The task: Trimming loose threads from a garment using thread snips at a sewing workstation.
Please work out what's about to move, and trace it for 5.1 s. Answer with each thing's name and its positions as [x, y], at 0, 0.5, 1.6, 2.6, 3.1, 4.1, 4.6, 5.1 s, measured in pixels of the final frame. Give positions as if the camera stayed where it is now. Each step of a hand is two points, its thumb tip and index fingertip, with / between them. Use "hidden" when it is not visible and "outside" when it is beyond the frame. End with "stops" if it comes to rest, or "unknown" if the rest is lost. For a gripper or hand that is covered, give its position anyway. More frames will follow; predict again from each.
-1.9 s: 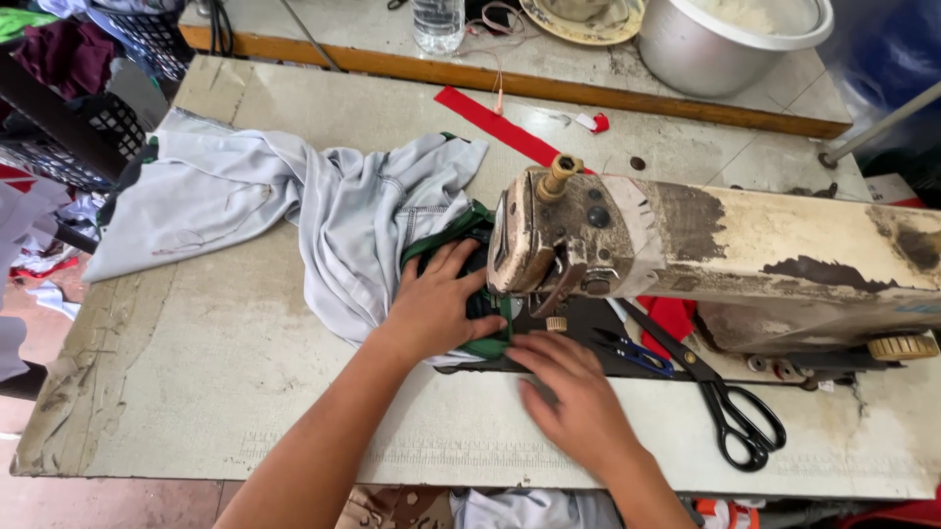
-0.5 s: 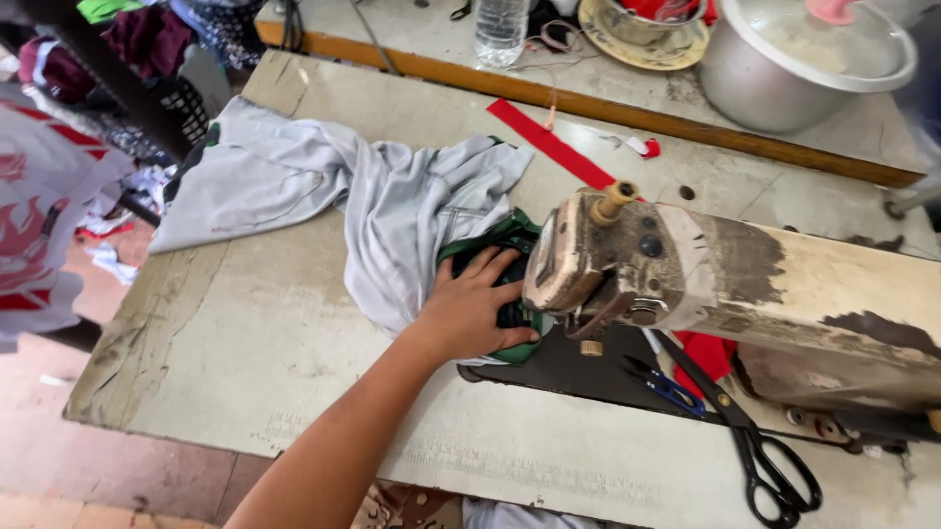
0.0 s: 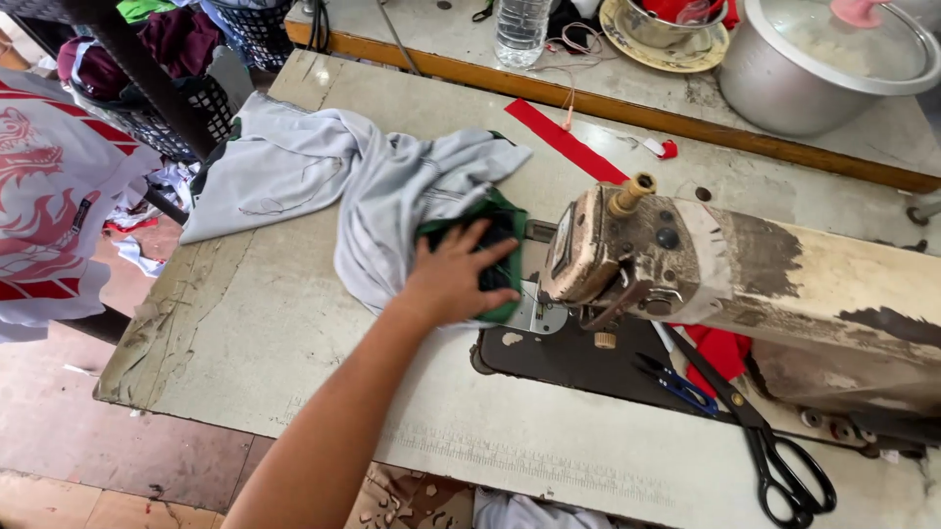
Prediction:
light gray shirt with green collar: [382, 198] [289, 237] [321, 281] [334, 295] [328, 299] [331, 292] stops
blue thread snips: [678, 385] [678, 385] [678, 385] [678, 385] [678, 385] [541, 425] [497, 444] [497, 444]
left hand: [516, 296]/[513, 245] [422, 318]/[414, 268] [449, 386]/[443, 374] [429, 410]/[438, 414] [414, 406]/[416, 409] [426, 424]/[415, 425] [434, 423]/[431, 425] [437, 423]/[435, 427]

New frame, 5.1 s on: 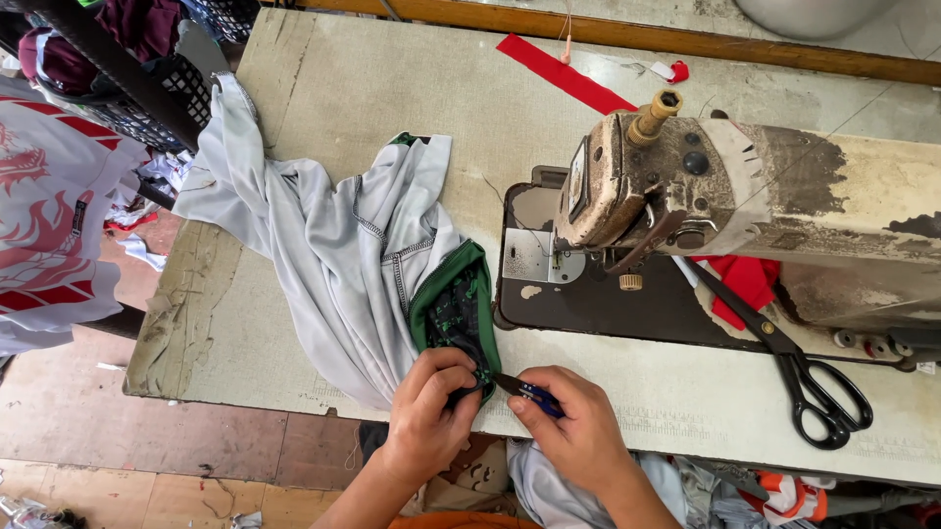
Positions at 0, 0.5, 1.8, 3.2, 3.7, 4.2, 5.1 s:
blue thread snips: [529, 392] [531, 393] [531, 396] [547, 384] [558, 377] [543, 383] [546, 383]
left hand: [468, 378]/[467, 381] [475, 380]/[472, 384] [466, 380]/[473, 385] [478, 380]/[476, 381] [536, 422]/[523, 369] [476, 364]/[499, 321] [467, 364]/[492, 360]
right hand: [515, 400]/[520, 384] [515, 400]/[519, 384] [515, 404]/[521, 390] [537, 391]/[530, 381] [564, 382]/[541, 377] [528, 392]/[536, 371] [530, 392]/[537, 373]

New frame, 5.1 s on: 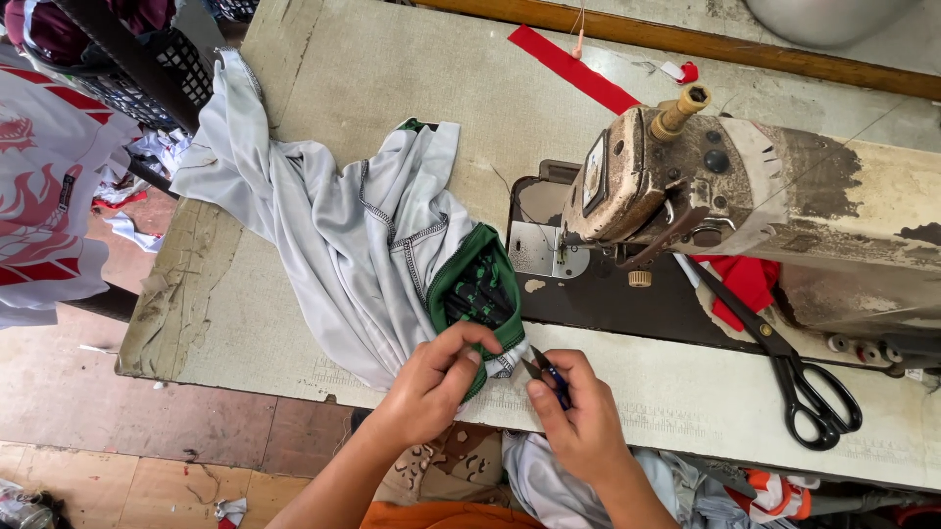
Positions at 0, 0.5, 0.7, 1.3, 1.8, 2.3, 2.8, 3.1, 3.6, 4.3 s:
light gray shirt with green collar: [356, 247] [372, 255] stops
blue thread snips: [550, 378] [570, 380] [578, 388] [571, 389] [566, 384] [555, 391] stops
left hand: [472, 356]/[497, 353] [524, 409]/[519, 361] [522, 383]/[530, 368] [526, 390]/[528, 383] [521, 380]/[519, 376] [517, 379]/[512, 368] [520, 384]/[513, 371] stops
right hand: [533, 387]/[539, 368] [546, 375]/[550, 379] [553, 380]/[555, 386] [544, 377]/[546, 383] [557, 392]/[550, 361] [538, 399]/[549, 371] [537, 400]/[549, 372] [536, 398]/[547, 373] stops

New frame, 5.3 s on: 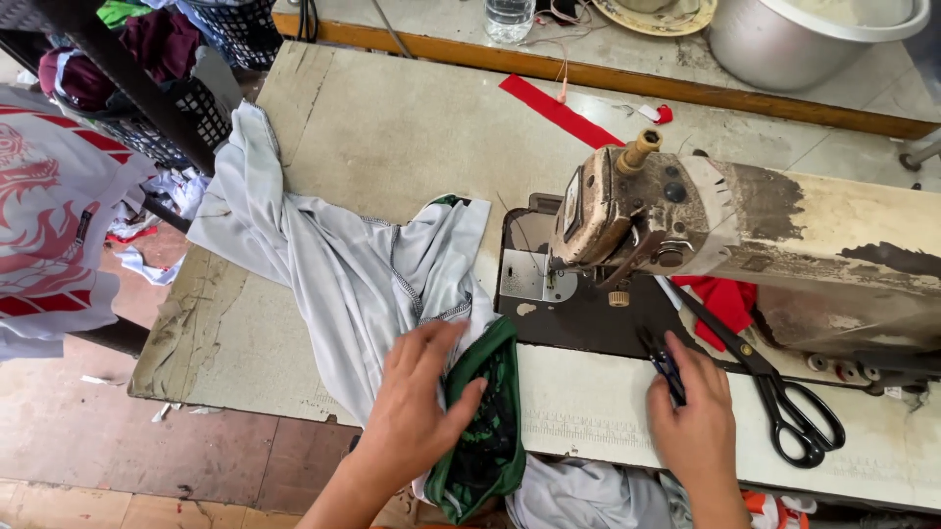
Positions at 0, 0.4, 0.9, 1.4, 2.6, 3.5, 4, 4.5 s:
light gray shirt with green collar: [368, 294] [365, 297] [357, 297] [353, 297] [343, 290] stops
left hand: [482, 388]/[470, 331] [460, 359]/[458, 331] [392, 356]/[400, 310] [369, 355]/[382, 325] [454, 306]/[452, 324] [452, 300]/[439, 325] stops
right hand: [661, 382]/[668, 336] [656, 384]/[650, 349] [630, 402]/[633, 377] [454, 384]/[461, 328] [494, 363]/[480, 355] [467, 378]/[474, 386] [471, 377]/[476, 386] [475, 378]/[476, 385]

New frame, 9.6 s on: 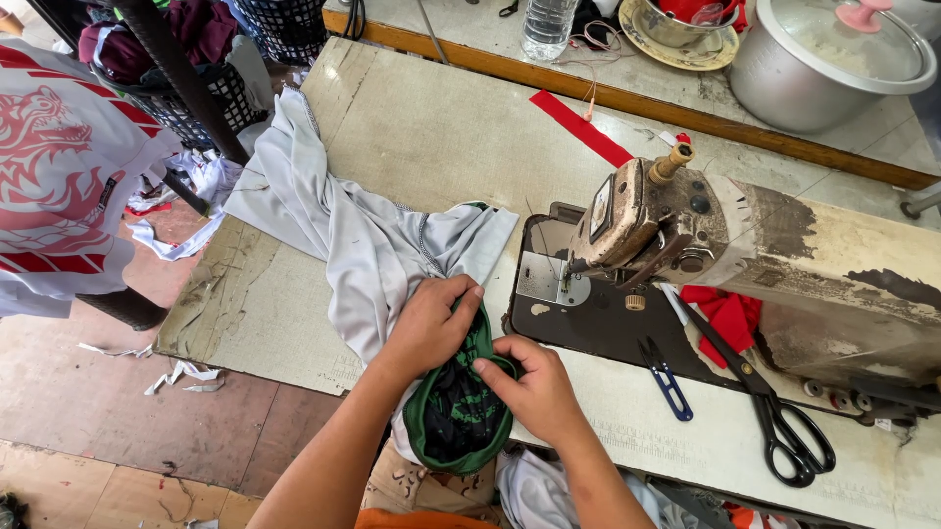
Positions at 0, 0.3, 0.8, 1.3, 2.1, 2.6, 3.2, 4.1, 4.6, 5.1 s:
light gray shirt with green collar: [375, 266] [376, 266] [375, 266] [376, 265] [375, 266] [372, 286] outside [600, 518] [348, 201] [365, 330]
left hand: [480, 289]/[461, 312] [480, 290]/[461, 312] [480, 290]/[461, 312] [480, 290]/[461, 312] [480, 289]/[462, 312] [468, 302]/[477, 325] outside outside/[548, 503] [286, 202]/[352, 183] [419, 449]/[452, 460]
right hand: [480, 361]/[488, 366] [482, 357]/[488, 366] [490, 351]/[498, 372] [488, 352]/[493, 367] [484, 355]/[495, 371] [452, 407]/[480, 382] outside unknown

